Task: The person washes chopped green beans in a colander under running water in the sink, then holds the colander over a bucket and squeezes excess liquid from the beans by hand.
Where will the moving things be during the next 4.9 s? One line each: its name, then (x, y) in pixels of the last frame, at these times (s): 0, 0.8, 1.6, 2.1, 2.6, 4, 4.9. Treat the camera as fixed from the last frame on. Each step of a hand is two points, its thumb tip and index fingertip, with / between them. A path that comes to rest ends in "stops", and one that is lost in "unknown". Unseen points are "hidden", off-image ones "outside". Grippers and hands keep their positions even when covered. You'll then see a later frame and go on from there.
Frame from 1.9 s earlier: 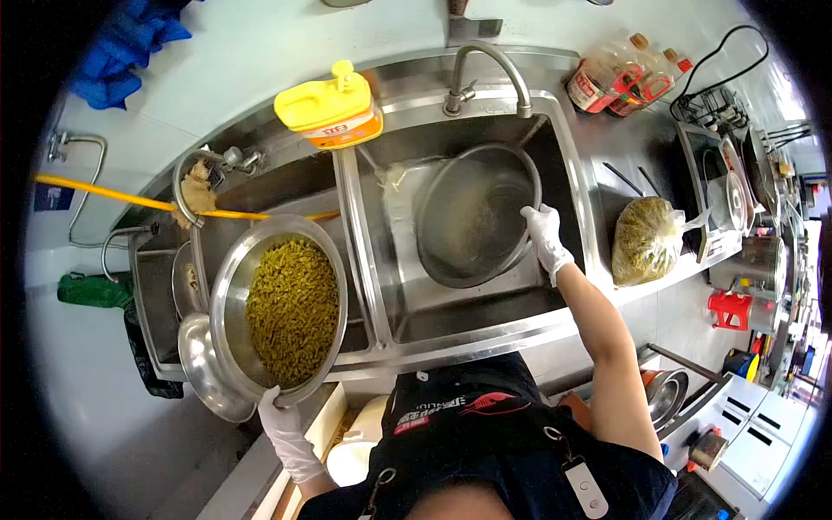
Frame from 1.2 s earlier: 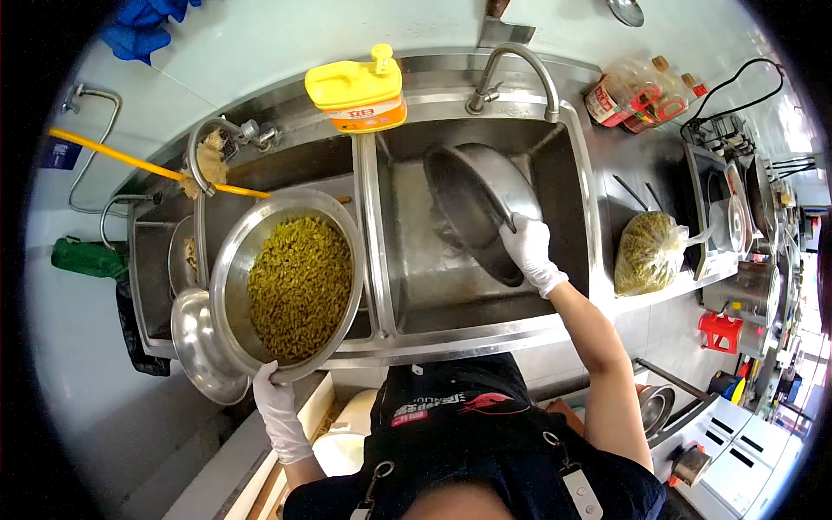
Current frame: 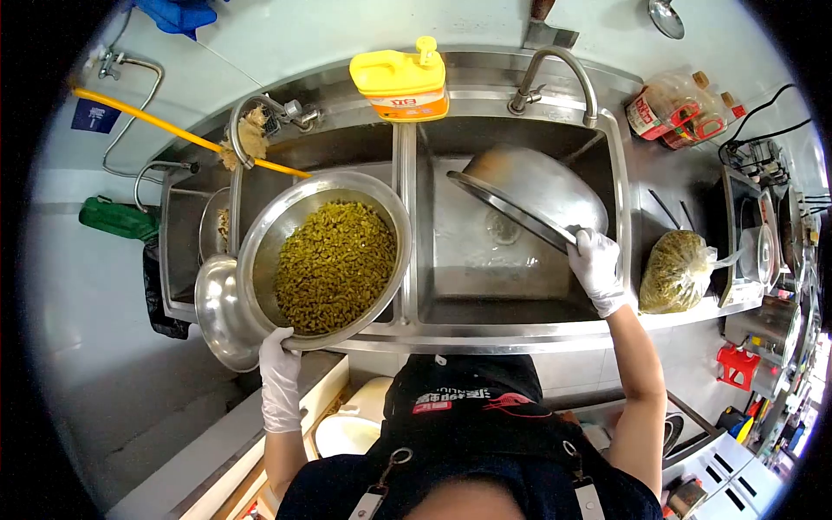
steel colander of chopped green beans: (325, 261) (389, 234) (519, 201) (507, 204) (522, 193) (522, 193) (515, 203)
left hand: (288, 328)/(279, 330) (324, 311)/(320, 307) (505, 225)/(496, 222) (482, 236)/(478, 233) (477, 242)/(473, 249) (567, 155)/(565, 164) (484, 243)/(483, 241)
right hand: (573, 243)/(579, 243) (592, 233)/(589, 227) (588, 239)/(571, 239) (585, 177)/(594, 171) (562, 111)/(559, 87) (591, 163)/(585, 164) (534, 254)/(543, 254)

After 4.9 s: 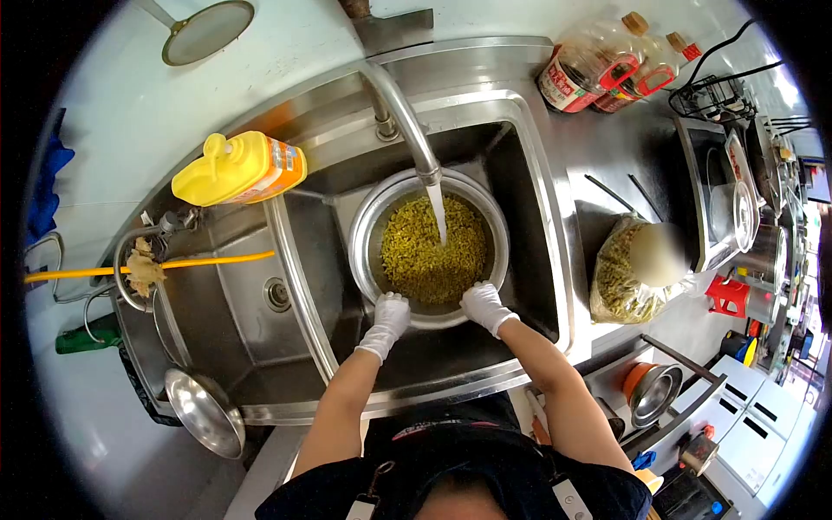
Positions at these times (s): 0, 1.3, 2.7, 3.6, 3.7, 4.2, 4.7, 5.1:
left hand: (403, 311)/(403, 307) (417, 215)/(404, 214) (406, 258)/(416, 253) (409, 270)/(387, 270) (422, 263)/(401, 261) (413, 274)/(408, 279) (394, 240)/(377, 234) (415, 248)/(400, 232)
right hand: (462, 308)/(474, 303) (442, 201)/(446, 206) (432, 252)/(427, 245) (454, 254)/(462, 258) (444, 250)/(451, 255) (447, 257)/(457, 268) (453, 221)/(458, 222) (436, 231)/(440, 230)

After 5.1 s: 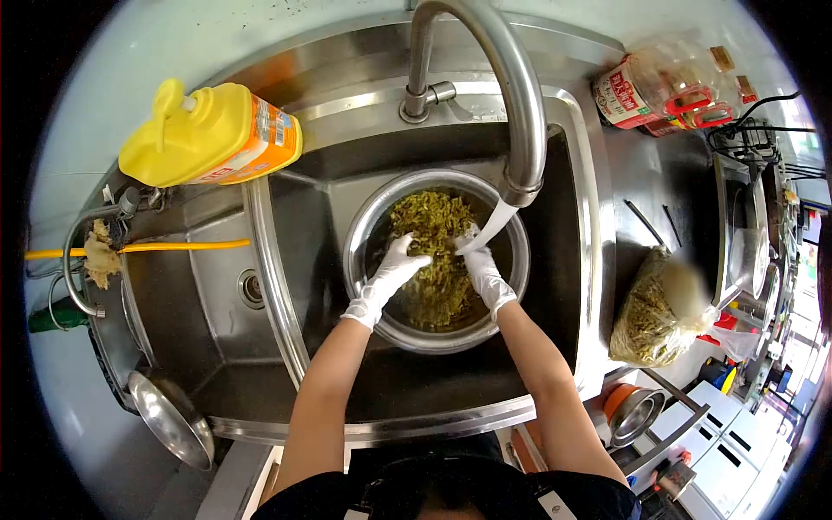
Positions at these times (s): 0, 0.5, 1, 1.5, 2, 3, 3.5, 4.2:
left hand: (429, 259)/(410, 234) (417, 263)/(416, 239) (429, 252)/(418, 250) (422, 268)/(426, 274) (413, 255)/(405, 250) (488, 236)/(510, 228) (447, 276)/(468, 264) (382, 305)/(342, 286)
right hand: (457, 239)/(460, 237) (450, 247)/(451, 235) (457, 243)/(461, 247) (455, 260)/(454, 263) (467, 220)/(447, 231) (502, 253)/(491, 254) (493, 236)/(479, 247) (414, 265)/(423, 232)

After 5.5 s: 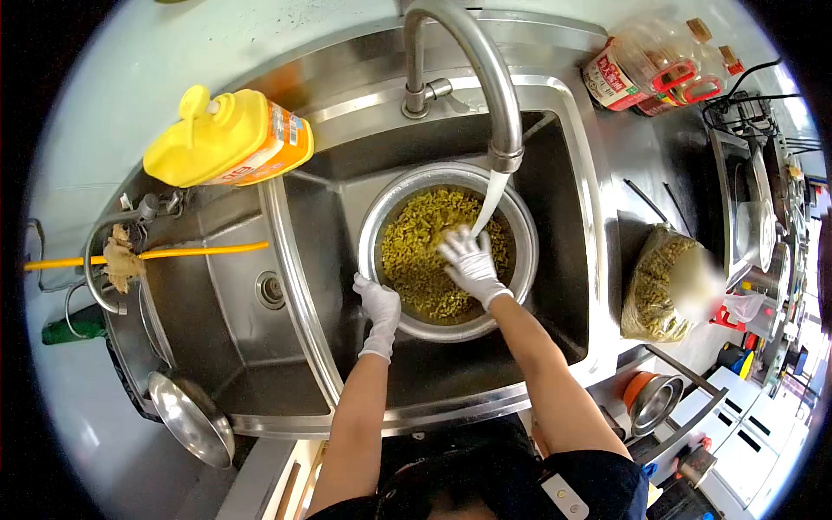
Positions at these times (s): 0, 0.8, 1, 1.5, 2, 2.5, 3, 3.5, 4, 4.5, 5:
left hand: (381, 288)/(356, 275) (377, 287)/(352, 274) (377, 286)/(353, 273) (377, 288)/(352, 276) (377, 291)/(353, 276) (362, 282)/(360, 282) (367, 279)/(352, 277) (378, 297)/(351, 280) (376, 290)/(353, 283) (374, 294)/(352, 282) (366, 286)/(348, 281)
right hand: (447, 270)/(439, 244) (419, 234)/(432, 209) (405, 299)/(388, 278) (435, 284)/(416, 278) (458, 241)/(468, 231) (445, 282)/(452, 246) (447, 259)/(450, 253) (454, 213)/(455, 232) (472, 248)/(481, 222) (445, 278)/(444, 258) (454, 223)/(444, 228)

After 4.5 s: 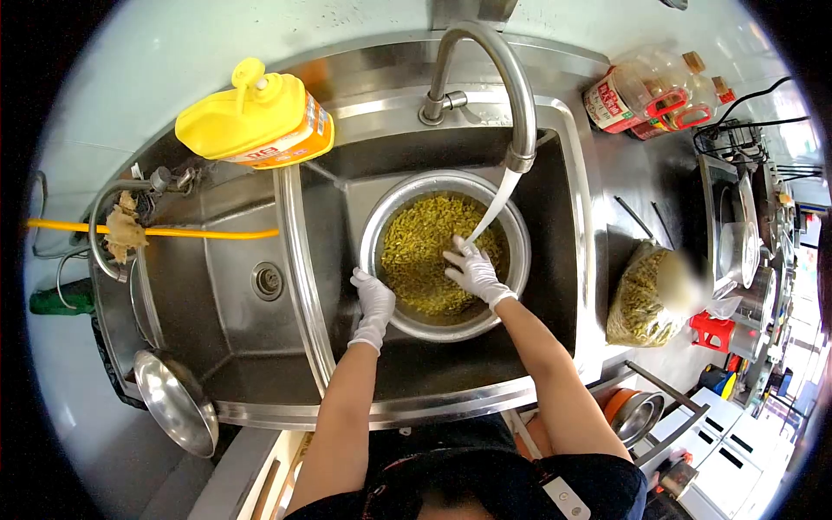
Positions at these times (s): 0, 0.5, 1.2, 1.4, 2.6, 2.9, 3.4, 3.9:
steel colander of chopped green beans: (443, 256) (441, 258) (437, 259) (428, 255) (424, 261) (426, 256) (437, 264) (466, 283)
large steel basin: (446, 255) (446, 255) (446, 255) (446, 255) (446, 255) (446, 255) (446, 255) (467, 244)
faucet lever handle: (459, 101) (459, 101) (459, 104) (452, 104) (448, 104) (446, 92) (484, 85) (484, 85)
left hand: (378, 284)/(357, 271) (372, 275)/(353, 270) (371, 274)/(359, 272) (363, 272)/(352, 276) (360, 273)/(347, 275) (363, 270)/(350, 272) (370, 278)/(356, 280) (406, 315)/(407, 309)
right hand: (448, 271)/(448, 253) (460, 221)/(451, 225) (465, 133)/(466, 104) (457, 129)/(456, 107) (456, 120)/(450, 108) (444, 83)/(444, 80) (507, 172)/(509, 175) (545, 280)/(564, 279)

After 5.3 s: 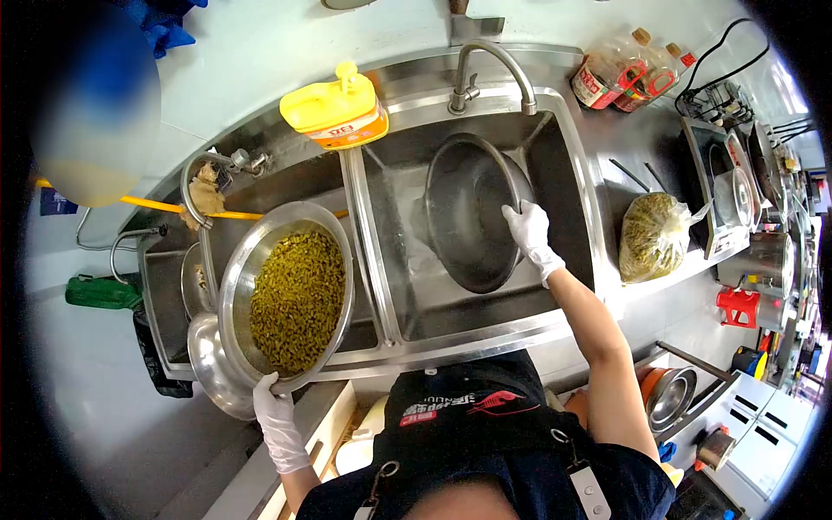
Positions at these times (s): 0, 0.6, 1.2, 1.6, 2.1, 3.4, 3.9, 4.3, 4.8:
steel colander of chopped green beans: (287, 296) (300, 281) (301, 277) (301, 278) (300, 278) (341, 270) (347, 286) stops
large steel basin: (477, 212) (493, 198) (495, 188) (495, 190) (491, 203) (373, 265) (351, 273) (350, 293) (349, 289)
left hand: (271, 374)/(267, 371) (276, 355)/(273, 352) (274, 353)/(271, 351) (274, 350)/(272, 350) (273, 352)/(272, 347) (300, 374)/(302, 368) (310, 367)/(313, 362) (325, 349)/(315, 346) (320, 360)/(313, 354)
right hand: (505, 207)/(518, 215) (526, 239)/(529, 233) (527, 231)/(531, 226) (532, 232)/(536, 225) (546, 217)/(543, 214) (465, 278)/(463, 272) (482, 230)/(483, 234) (454, 200)/(455, 202) (510, 190)/(513, 190)

